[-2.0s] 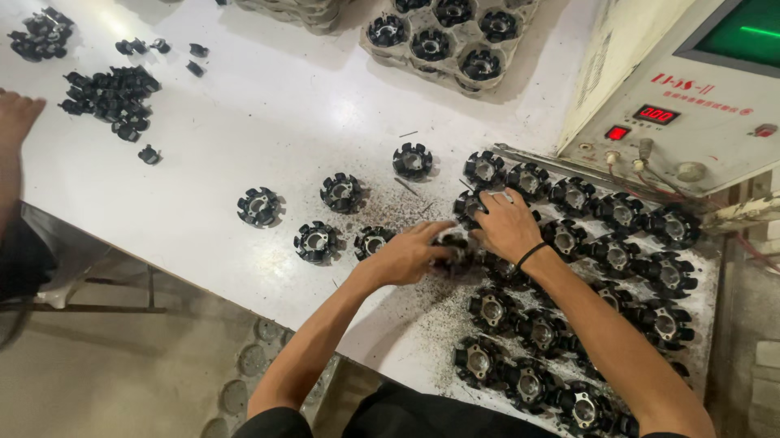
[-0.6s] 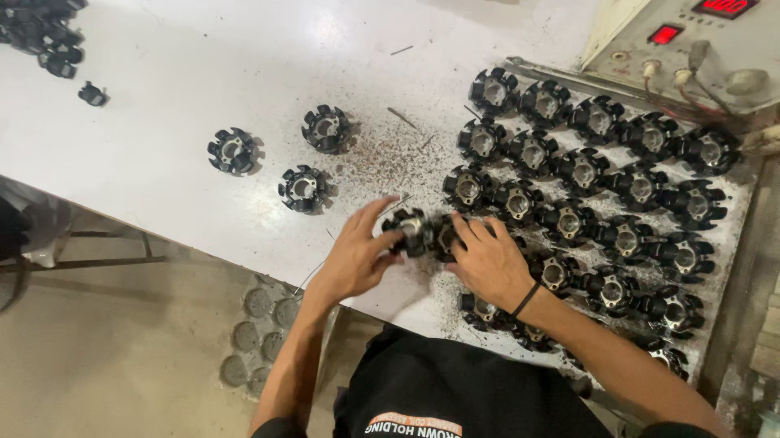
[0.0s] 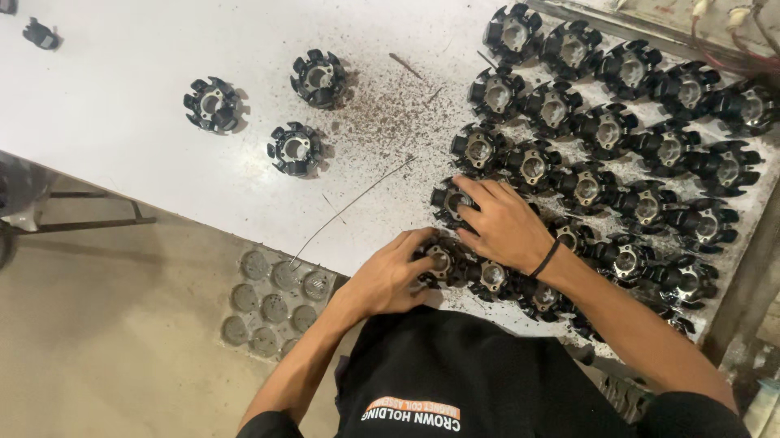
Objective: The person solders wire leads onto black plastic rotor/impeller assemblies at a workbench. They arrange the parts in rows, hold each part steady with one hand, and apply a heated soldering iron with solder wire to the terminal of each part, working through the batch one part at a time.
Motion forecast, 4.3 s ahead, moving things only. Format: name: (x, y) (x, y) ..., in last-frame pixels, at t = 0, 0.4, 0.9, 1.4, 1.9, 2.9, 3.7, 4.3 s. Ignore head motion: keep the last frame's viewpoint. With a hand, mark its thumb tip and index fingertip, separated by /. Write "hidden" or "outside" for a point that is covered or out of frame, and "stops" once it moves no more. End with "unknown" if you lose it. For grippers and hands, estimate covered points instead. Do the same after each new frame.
black stator with metal hub: (212, 105) (212, 105) (212, 105) (212, 105) (278, 93) (435, 120) stops
black stator with metal hub: (318, 78) (318, 78) (332, 65) (438, 67) (449, 62) (445, 63) (458, 64) (458, 64)
black stator with metal hub: (295, 148) (296, 148) (423, 51) (457, 5) outside (465, 4) (475, 10) (475, 10)
black stator with metal hub: (456, 202) (452, 203) (467, 187) stops
black stator with metal hub: (439, 260) (447, 245) stops
left hand: (423, 293)/(438, 265) (330, 174)/(298, 152) (352, 79)/(334, 54) (438, 106)/(444, 71) (301, 104)/(288, 88) (467, 73)/(453, 52) (608, 79)/(629, 3) (393, 160)/(363, 124)
right hand: (461, 234)/(465, 211) (450, 216)/(453, 193) (418, 92)/(433, 63) (458, 44)/(465, 23) (451, 99)/(460, 72) (461, 17)/(458, 7) (639, 50)/outside (576, 154)/(602, 95)

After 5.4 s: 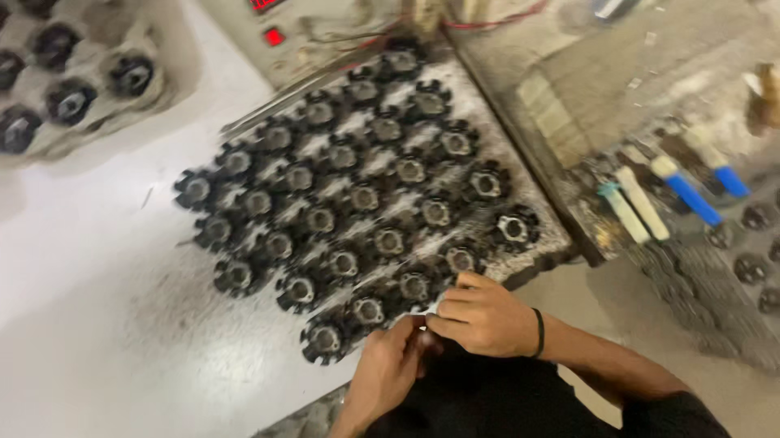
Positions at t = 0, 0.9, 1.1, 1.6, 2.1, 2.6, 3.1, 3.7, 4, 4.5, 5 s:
soldering iron with white and teal handle: (619, 207) (560, 254) (533, 227) (605, 280) (603, 276) (599, 254) (587, 225) (556, 195) (573, 171) (545, 157) (516, 129)
thin silver solder wire: (417, 319) hidden hidden hidden (432, 300) hidden hidden hidden hidden hidden hidden
left hand: (425, 336)/(425, 329) (560, 267)/(568, 264) (541, 241)/(551, 238) (481, 252)/(496, 231) (498, 257)/(503, 242) (502, 251)/(509, 232) (461, 206)/(472, 185) (479, 217)/(485, 197) (459, 199)/(471, 178) (442, 164)/(450, 150) (450, 159)/(454, 140)
right hand: (442, 311)/(436, 312) (559, 274)/(575, 267) (501, 315)/(506, 280) (607, 286)/(598, 272) (607, 281)/(601, 270) (606, 258)/(601, 246) (594, 225)/(586, 219) (548, 195)/(552, 181) (566, 161)/(564, 158) (545, 152)/(541, 148) (510, 127)/(510, 118)

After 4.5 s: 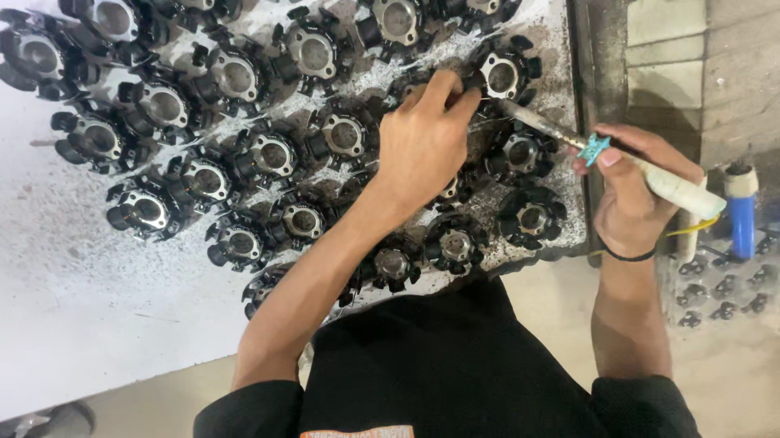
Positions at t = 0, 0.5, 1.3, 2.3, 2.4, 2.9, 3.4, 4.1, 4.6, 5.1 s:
soldering iron with white and teal handle: (604, 155) (594, 117) (595, 46) outside outside outside outside outside outside (504, 25)
thin silver solder wire: hidden hidden (339, 263) (332, 220) (339, 214) (342, 212) (339, 222) (320, 213) (328, 208) (306, 233)
left hand: (454, 118)/(473, 99) (469, 114)/(486, 87) (440, 18)/(453, 7) outside outside outside outside outside outside (321, 14)/outside
right hand: (612, 156)/(605, 138) (590, 118)/(597, 99) (597, 37)/(594, 15) outside outside outside outside outside outside (503, 18)/outside

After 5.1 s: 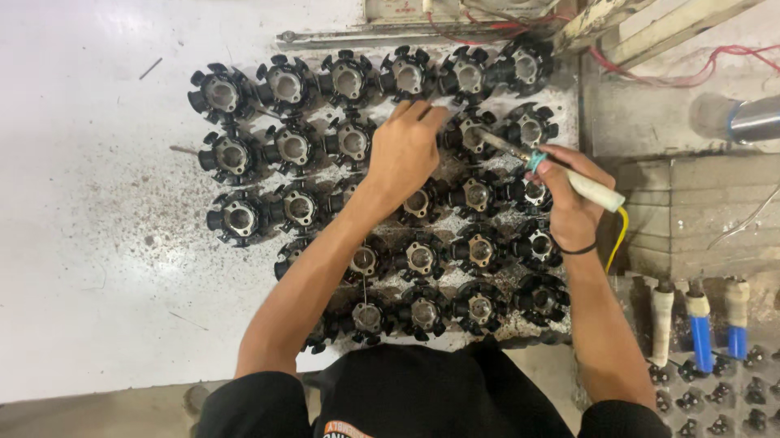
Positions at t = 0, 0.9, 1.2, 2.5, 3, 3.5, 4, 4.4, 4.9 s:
soldering iron with white and teal handle: (545, 165) (550, 179) (541, 263) (544, 305) (535, 326) (553, 324) (536, 394) (524, 396) (520, 381)
thin silver solder wire: (364, 274) hidden hidden hidden (372, 306) (365, 332) (357, 360) (360, 357) hidden
left hand: (427, 129)/(439, 116) (434, 135)/(444, 125) (426, 207)/(445, 192) (431, 239)/(445, 227) (447, 277)/(458, 267) (431, 285)/(447, 268) (441, 332)/(457, 320) (450, 335)/(462, 325) (389, 332)/(407, 319)
right hand: (546, 161)/(544, 146) (552, 174)/(548, 161) (540, 260)/(540, 242) (550, 300)/(544, 282) (534, 321)/(535, 305) (556, 325)/(553, 304) (539, 397)/(538, 374) (522, 388)/(529, 373) (527, 383)/(522, 363)

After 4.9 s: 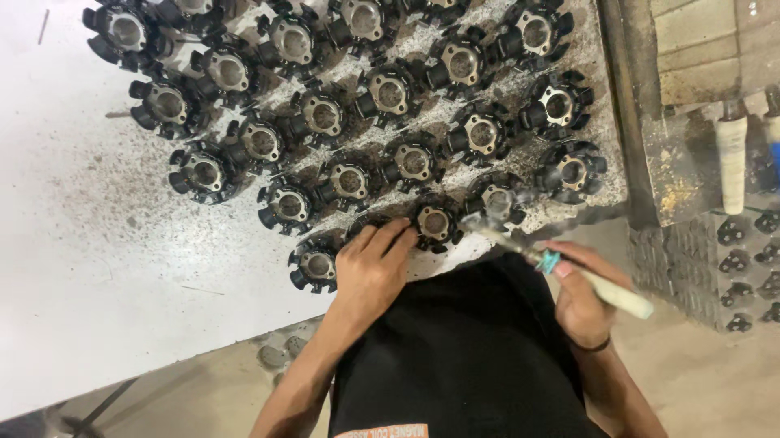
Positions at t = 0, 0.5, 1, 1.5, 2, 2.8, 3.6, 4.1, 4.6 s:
soldering iron with white and teal handle: (558, 265) (515, 283) (513, 287) (514, 277) (507, 220) (507, 177) (455, 134) (482, 90) (461, 50)
left hand: (399, 248)/(413, 229) (405, 257)/(416, 240) (407, 262)/(417, 242) (403, 261)/(410, 241) (380, 197)/(391, 176) (359, 201)/(363, 182) (376, 143)/(381, 123) (294, 110)/(309, 86) (338, 65)/(346, 50)
right hand: (566, 265)/(557, 246) (513, 282)/(512, 260) (509, 284)/(508, 260) (509, 277)/(508, 251) (507, 220)/(505, 196) (507, 170)/(499, 152) (450, 130)/(451, 114) (482, 84)/(475, 71) (459, 46)/(454, 27)

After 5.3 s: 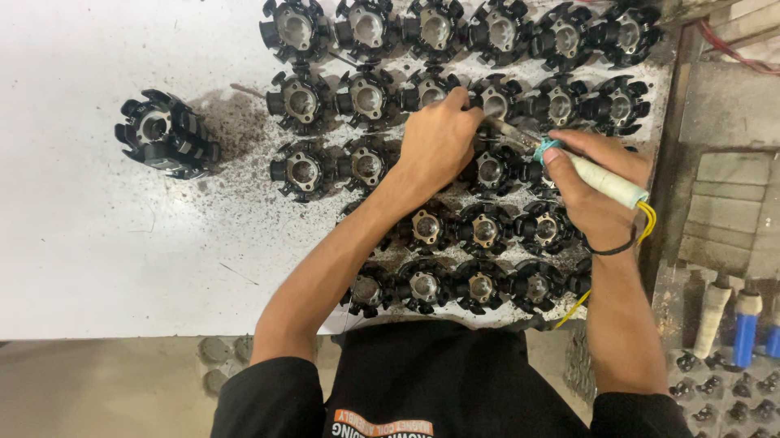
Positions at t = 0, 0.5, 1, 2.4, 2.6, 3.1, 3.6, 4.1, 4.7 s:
soldering iron with white and teal handle: (556, 155) (564, 121) (577, 90) (592, 41) (561, 73) (508, 59) (504, 19) (512, 114) (497, 123)
thin silver solder wire: hidden hidden (374, 235) (367, 238) (342, 236) (347, 234) (349, 234) (321, 316) (321, 324)
left hand: (461, 133)/(473, 121) (473, 117)/(476, 109) (490, 5)/outside (458, 23)/(458, 20) (408, 25)/(410, 23) (400, 46)/(409, 35) (414, 42)/(418, 35) (393, 96)/(408, 87) (402, 118)/(411, 110)
right hand: (551, 151)/(558, 135) (570, 111)/(567, 111) (576, 94)/(579, 77) (596, 31)/(588, 34) (566, 61)/(562, 51) (504, 56)/(503, 37) (496, 2)/(496, 9) (513, 108)/(512, 92) (496, 118)/(494, 106)

